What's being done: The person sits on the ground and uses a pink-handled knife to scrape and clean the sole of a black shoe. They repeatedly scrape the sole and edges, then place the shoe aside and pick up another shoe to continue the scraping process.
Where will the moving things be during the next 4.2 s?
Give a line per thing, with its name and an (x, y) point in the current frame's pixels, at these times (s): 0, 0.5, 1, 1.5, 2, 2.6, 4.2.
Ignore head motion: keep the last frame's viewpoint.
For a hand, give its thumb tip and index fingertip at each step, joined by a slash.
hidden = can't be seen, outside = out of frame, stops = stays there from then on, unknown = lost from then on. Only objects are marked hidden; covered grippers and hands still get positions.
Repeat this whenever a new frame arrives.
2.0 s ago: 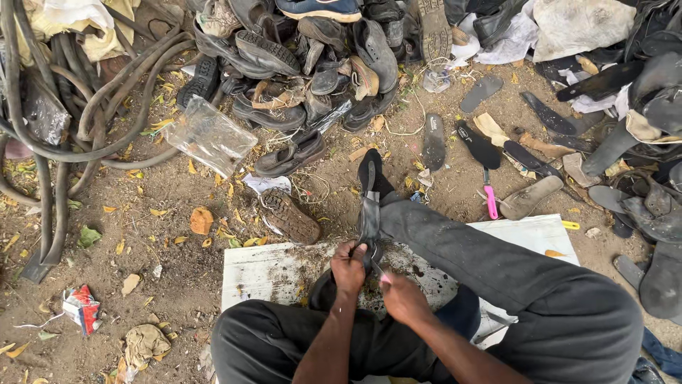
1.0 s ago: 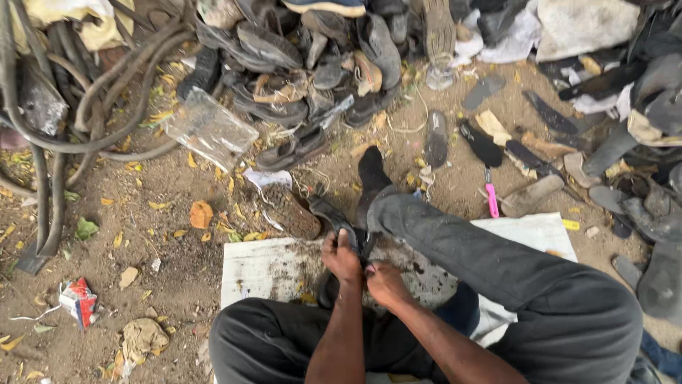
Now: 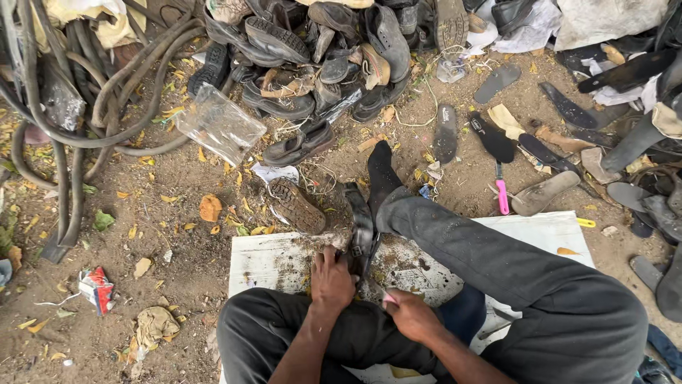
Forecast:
pink-handled knife: (384, 294) (379, 275) (380, 265) (384, 297) (383, 307) (403, 288) (392, 243)
black sandal: (360, 237) (356, 240) (367, 225) (371, 233) (371, 239) (365, 243) (333, 234)
left hand: (355, 279)/(342, 263) (350, 281)/(344, 271) (368, 251)/(363, 247) (373, 254)/(372, 257) (364, 248)/(366, 248) (348, 229)/(347, 237) (349, 246)/(344, 243)
right hand: (384, 301)/(388, 302) (382, 289)/(383, 291) (382, 282)/(383, 284) (379, 298)/(382, 301) (378, 314)/(380, 317) (399, 297)/(403, 291) (410, 260)/(406, 250)

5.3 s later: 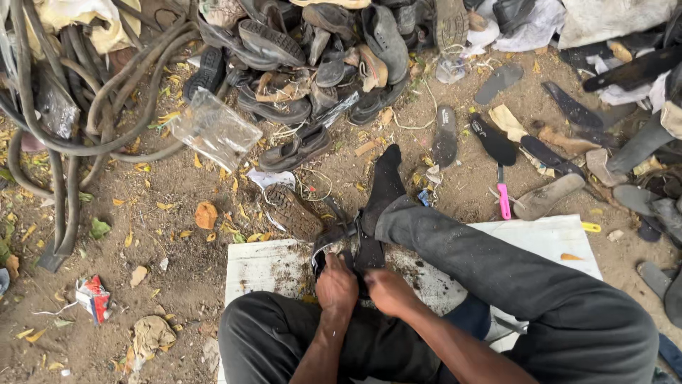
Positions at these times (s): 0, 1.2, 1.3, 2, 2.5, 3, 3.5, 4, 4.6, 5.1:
pink-handled knife: (362, 273) (386, 267) (377, 273) (391, 254) (362, 265) (382, 278) (383, 249) (374, 270) (353, 254) (347, 250)
black sandal: (336, 245) (251, 215) (278, 182) hidden hidden hidden hidden hidden hidden hidden
dark brown strapped sandal: (295, 149) (295, 149) (295, 149) (295, 149) (295, 149) (306, 139) (322, 242) (332, 239) (339, 234) (338, 231)
left hand: (341, 254)/(337, 260) (257, 219)/(256, 230) (304, 181)/(291, 178) (367, 260)/(361, 266) (224, 225)/(217, 211) (339, 154)/(314, 146) (324, 281)/(315, 267) (340, 252)/(333, 250) (342, 249)/(334, 250) (337, 242)/(330, 248)
right hand: (374, 287)/(370, 281) (397, 288)/(396, 285) (391, 287)/(391, 285) (401, 272)/(400, 264) (374, 281)/(373, 269) (381, 277)/(378, 264) (390, 273)/(390, 259) (382, 283)/(382, 275) (368, 272)/(367, 263) (359, 261)/(353, 264)

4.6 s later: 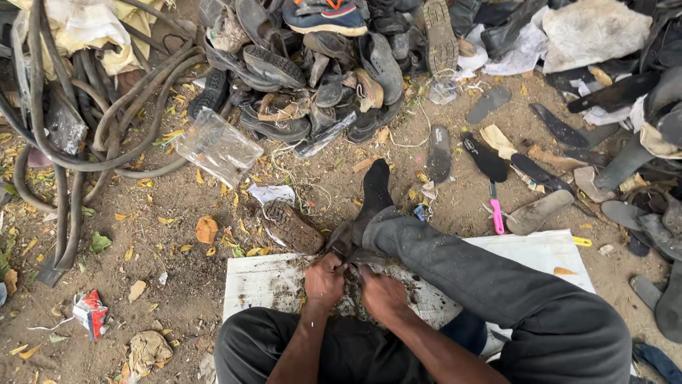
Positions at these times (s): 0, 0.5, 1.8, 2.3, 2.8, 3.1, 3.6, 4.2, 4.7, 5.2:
pink-handled knife: (356, 268) (349, 265) (361, 307) (381, 322) (386, 304) (378, 308) (386, 306) (371, 273) (370, 298) (360, 292)
dark brown strapped sandal: (343, 247) (341, 245) (345, 253) (358, 252) (364, 252) (365, 249) (361, 261) (350, 258) (339, 252) (338, 255)
left hand: (345, 263)/(337, 264) (340, 256)/(334, 262) (357, 282)/(348, 280) (381, 274)/(376, 284) (376, 258)/(372, 267) (384, 263)/(384, 263) (378, 286)/(373, 283) (354, 257)/(350, 258) (342, 256)/(339, 264) (334, 257)/(330, 265)
right hand: (370, 285)/(368, 277) (361, 275)/(355, 278) (362, 313)/(362, 319) (383, 326)/(382, 323) (381, 323)/(380, 318) (374, 319)/(370, 326) (384, 312)/(381, 317) (369, 281)/(371, 284) (364, 295)/(364, 294) (363, 306)/(366, 311)

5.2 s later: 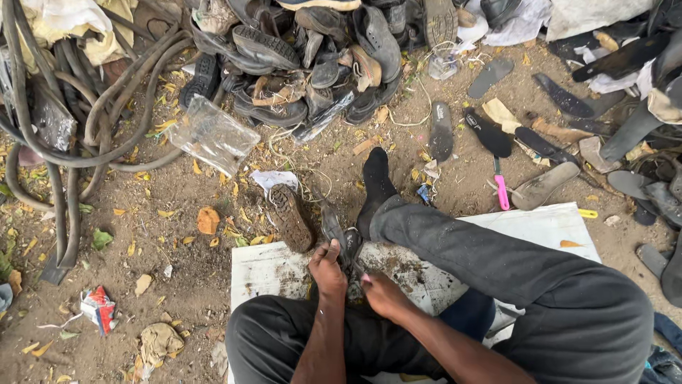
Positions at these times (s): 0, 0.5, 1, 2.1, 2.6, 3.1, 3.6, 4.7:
pink-handled knife: (363, 276) (374, 301) (376, 265) (362, 290) (373, 311) (378, 305) (349, 259) (400, 285)
dark brown strapped sandal: (340, 240) (340, 238) (344, 237) (347, 236) (355, 240) (369, 249) (327, 254) (339, 240)
left hand: (336, 242)/(333, 251) (351, 255)/(344, 256) (361, 254)/(354, 255) (356, 274)/(347, 270) (371, 264)/(369, 264) (366, 255)/(367, 261) (346, 279)/(341, 282) (344, 265)/(334, 264)
right hand: (368, 290)/(371, 294) (385, 309)/(389, 315) (383, 273)/(383, 272) (369, 295)/(365, 291) (374, 321)/(369, 327) (373, 318)/(369, 318) (369, 270)/(361, 257) (409, 295)/(402, 278)

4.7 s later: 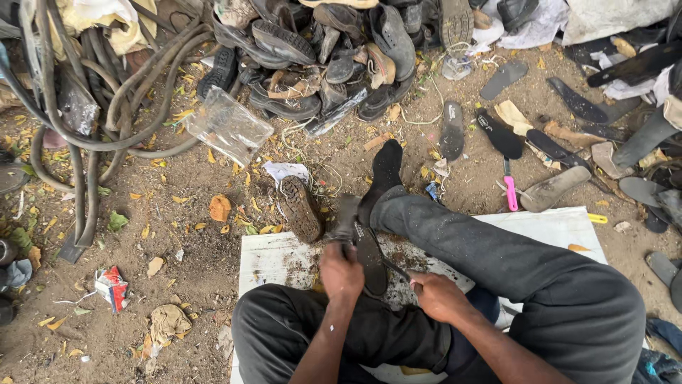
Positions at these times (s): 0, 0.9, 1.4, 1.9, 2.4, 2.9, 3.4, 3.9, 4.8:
pink-handled knife: (404, 275) (380, 271) (396, 269) (406, 241) (387, 251) (386, 251) (395, 265) (367, 251) (362, 262)
dark brown strapped sandal: (345, 229) (317, 235) hidden hidden hidden hidden hidden hidden hidden
dark worn sandal sole: (371, 261) (371, 261) (377, 239) (119, 217) hidden hidden hidden hidden hidden
brown shoe with treaded sole: (300, 209) (300, 209) (300, 209) (300, 209) (302, 210) (315, 226) (337, 233) stops
left hand: (349, 254)/(339, 253) (317, 243)/(311, 238) (402, 215)/(371, 207) (213, 242)/(209, 230) (291, 221)/(299, 218) (307, 257)/(299, 246) (343, 252)/(334, 247) (345, 251)/(335, 241) (342, 253)/(335, 249)
right hand: (413, 285)/(406, 269) (395, 283)/(386, 264) (402, 279)/(398, 268) (411, 266)/(413, 250) (398, 272)/(397, 255) (396, 276)/(397, 256) (402, 284)/(403, 266) (379, 265)/(375, 252) (372, 281)/(368, 254)

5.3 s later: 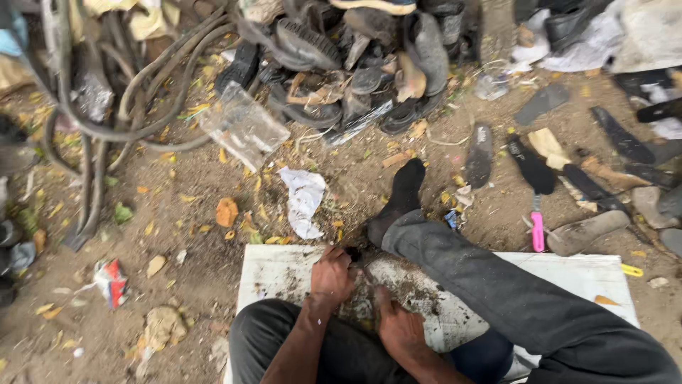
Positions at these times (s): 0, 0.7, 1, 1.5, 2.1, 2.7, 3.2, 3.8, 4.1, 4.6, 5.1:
pink-handled knife: (373, 282) (374, 282) (367, 274) (360, 271) (367, 299) (411, 294) (407, 291) (411, 295) (409, 302) (420, 310) (411, 274)
brown shoe with treaded sole: (350, 256) (350, 257) (352, 256) (352, 259) (358, 259) (403, 275) (408, 272) (418, 274) (417, 271) (420, 271) (374, 268)
left hand: (357, 269)/(350, 265) (356, 260)/(342, 257) (353, 255)/(346, 255) (353, 258)/(345, 260) (361, 265)/(348, 272) (411, 273)/(400, 276) (415, 266)/(410, 269) (409, 249)/(395, 259) (410, 247)/(397, 254) (399, 284)/(409, 272) (401, 268)/(390, 264)
right hand: (384, 302)/(379, 276) (376, 301)/(378, 280) (370, 285)/(369, 277) (368, 296)/(360, 295) (367, 311)/(366, 307) (410, 297)/(406, 291) (409, 310)/(407, 306) (405, 312)/(402, 301) (401, 309)/(398, 306) (418, 318)/(415, 316) (410, 282)/(408, 277)

